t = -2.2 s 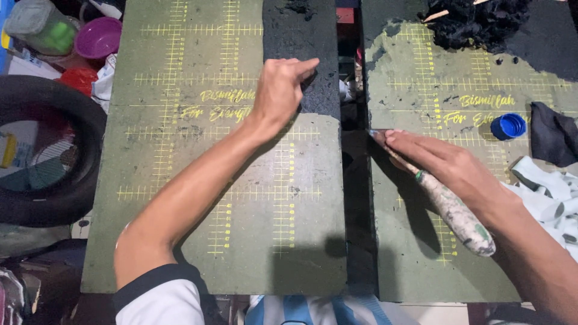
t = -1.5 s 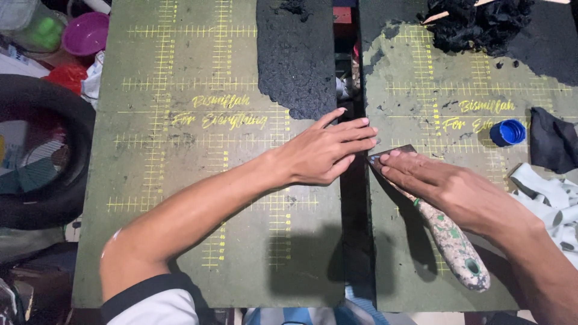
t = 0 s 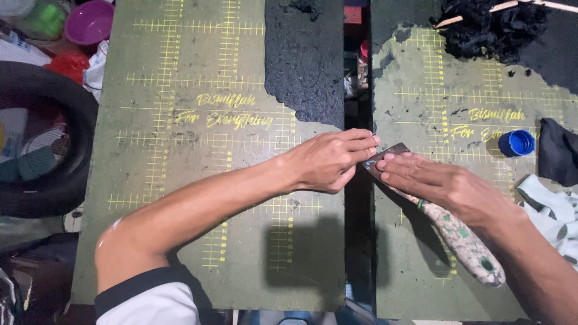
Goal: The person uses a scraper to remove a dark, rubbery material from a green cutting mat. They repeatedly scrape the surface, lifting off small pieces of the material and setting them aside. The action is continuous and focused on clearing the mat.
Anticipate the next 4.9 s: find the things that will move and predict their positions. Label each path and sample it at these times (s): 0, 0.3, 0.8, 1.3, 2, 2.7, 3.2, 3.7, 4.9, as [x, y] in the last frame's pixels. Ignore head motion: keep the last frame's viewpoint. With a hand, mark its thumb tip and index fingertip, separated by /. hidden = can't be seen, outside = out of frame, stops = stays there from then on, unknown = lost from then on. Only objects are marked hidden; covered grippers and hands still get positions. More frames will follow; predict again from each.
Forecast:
scraper with paint-speckled green and white handle: [433, 212] [437, 210] [439, 208] [444, 203] [443, 199] [447, 193] stops
left hand: [354, 166]/[375, 151] [353, 167]/[374, 151] [350, 167]/[371, 151] [347, 166]/[371, 152] [345, 166]/[356, 161] stops
right hand: [410, 197]/[382, 175] [413, 197]/[386, 175] [414, 201]/[388, 175] [421, 193]/[394, 170] [426, 188]/[398, 166] [427, 184]/[399, 162] [427, 182]/[398, 161] [427, 181]/[398, 160] [422, 180]/[394, 159]

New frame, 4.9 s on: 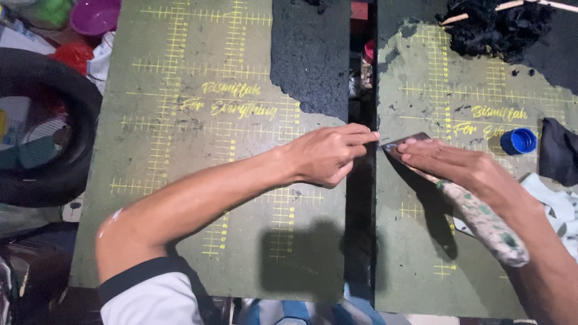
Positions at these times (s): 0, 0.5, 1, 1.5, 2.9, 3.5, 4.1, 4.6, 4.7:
scraper with paint-speckled green and white handle: [452, 191] [451, 192] [446, 193] [447, 190] [453, 191] [429, 222] [393, 221] [394, 221] [397, 227]
left hand: [347, 160]/[357, 156] [349, 158]/[357, 155] [348, 159]/[357, 156] [348, 158]/[357, 155] [366, 159]/[362, 154] [365, 150]/[363, 154] [370, 151]/[365, 155] [371, 146]/[368, 151] [371, 146]/[369, 149]
right hand: [426, 178]/[399, 156] [427, 181]/[403, 158] [421, 186]/[396, 164] [423, 184]/[394, 164] [429, 200]/[400, 164] [407, 204]/[388, 182] [382, 199]/[375, 184] stops

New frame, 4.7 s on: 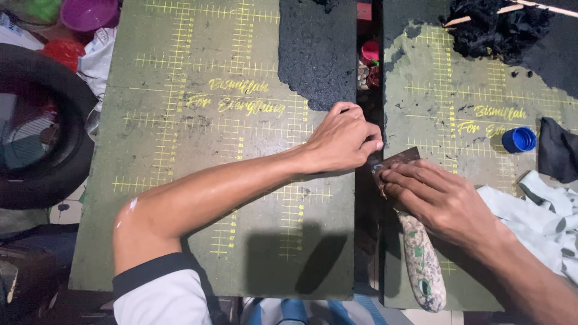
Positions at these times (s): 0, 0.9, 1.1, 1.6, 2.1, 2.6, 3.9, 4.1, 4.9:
scraper with paint-speckled green and white handle: [410, 224] [422, 200] [435, 201] [435, 198] [442, 196] [447, 193] [465, 203] [468, 208] [491, 207]
left hand: [380, 144]/[378, 147] [373, 135]/[380, 137] [372, 136]/[381, 135] [370, 138]/[381, 136] [364, 140]/[380, 141] [356, 140]/[378, 141] [391, 134]/[365, 144] [400, 142]/[371, 146] [384, 129]/[369, 143]
right hand: [394, 196]/[387, 184] [404, 182]/[394, 169] [412, 185]/[403, 170] [411, 179]/[401, 162] [414, 179]/[404, 159] [414, 179]/[403, 160] [436, 189]/[412, 171] [429, 188]/[416, 175] [454, 176]/[437, 163]

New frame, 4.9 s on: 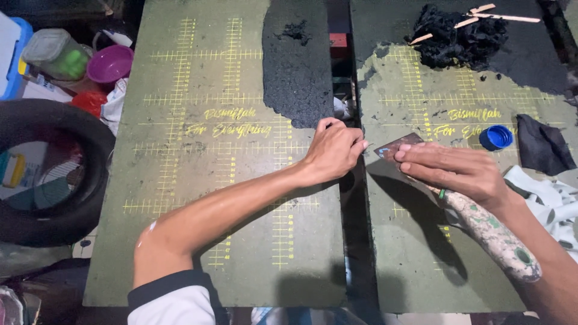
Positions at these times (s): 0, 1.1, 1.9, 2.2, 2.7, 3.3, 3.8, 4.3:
scraper with paint-speckled green and white handle: [454, 200] [445, 197] [443, 196] [442, 196] [437, 197] [442, 197] [442, 197] [448, 188]
left hand: [363, 141]/[350, 155] [370, 151]/[357, 162] [366, 158]/[355, 166] [368, 139]/[354, 150] [360, 130]/[356, 148] [347, 97]/[347, 97] [326, 71]/[302, 91] [314, 102]/[318, 96]
right hand: [419, 176]/[402, 165] [408, 171]/[399, 161] [408, 172]/[398, 160] [409, 172]/[397, 159] [404, 172]/[393, 160] [411, 171]/[400, 158] [408, 171]/[401, 158] [414, 164]/[409, 147]

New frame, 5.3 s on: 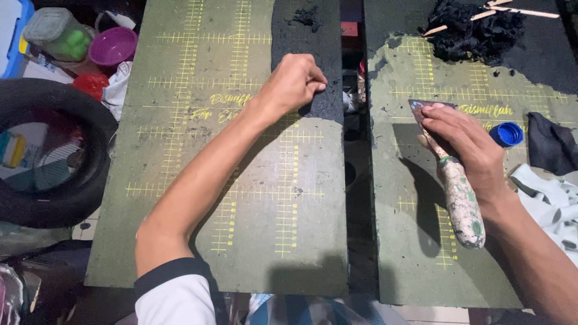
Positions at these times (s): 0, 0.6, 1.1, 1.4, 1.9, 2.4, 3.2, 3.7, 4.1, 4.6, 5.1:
scraper with paint-speckled green and white handle: [450, 168] [438, 164] [426, 163] [428, 155] [432, 152] [429, 152] [428, 153] [422, 157] stops
left hand: [322, 85]/[323, 88] [320, 81]/[310, 85] [325, 109]/[313, 115] [351, 190]/[355, 164] [343, 196]/[350, 172] [343, 197]/[350, 174] [343, 189]/[353, 171] [369, 182]/[374, 155] [370, 188]/[377, 154] stops
right hand: [420, 139]/[423, 123] [420, 148]/[406, 119] [417, 149]/[392, 127] [414, 143]/[390, 124] [414, 141]/[395, 123] [412, 141]/[396, 122] [409, 142]/[393, 123] [402, 145]/[387, 123] [406, 141]/[390, 123] stops

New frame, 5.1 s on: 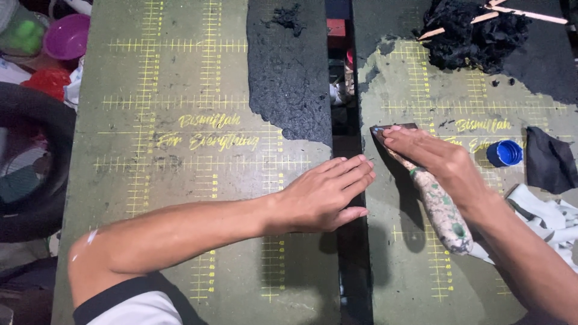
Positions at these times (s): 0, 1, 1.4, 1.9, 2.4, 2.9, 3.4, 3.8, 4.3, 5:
scraper with paint-speckled green and white handle: [423, 180] [410, 180] [401, 188] [401, 183] [402, 182] [405, 181] [407, 186] [419, 196] [423, 196] [425, 193]
left hand: [366, 214]/[374, 174] [368, 212]/[374, 173] [369, 211]/[372, 175] [371, 210]/[374, 174] [361, 167]/[367, 153] [350, 130]/[362, 123] [365, 119]/[376, 122] [369, 129]/[369, 128] [368, 132]/[365, 130] [368, 133]/[362, 130]
right hand: [405, 161]/[388, 142] [395, 161]/[386, 142] [389, 158]/[383, 147] [386, 154]/[382, 144] [388, 158]/[383, 147] [390, 156]/[384, 145] [388, 155]/[386, 145] [398, 161]/[394, 150] [403, 159]/[396, 149] [404, 156]/[400, 147]

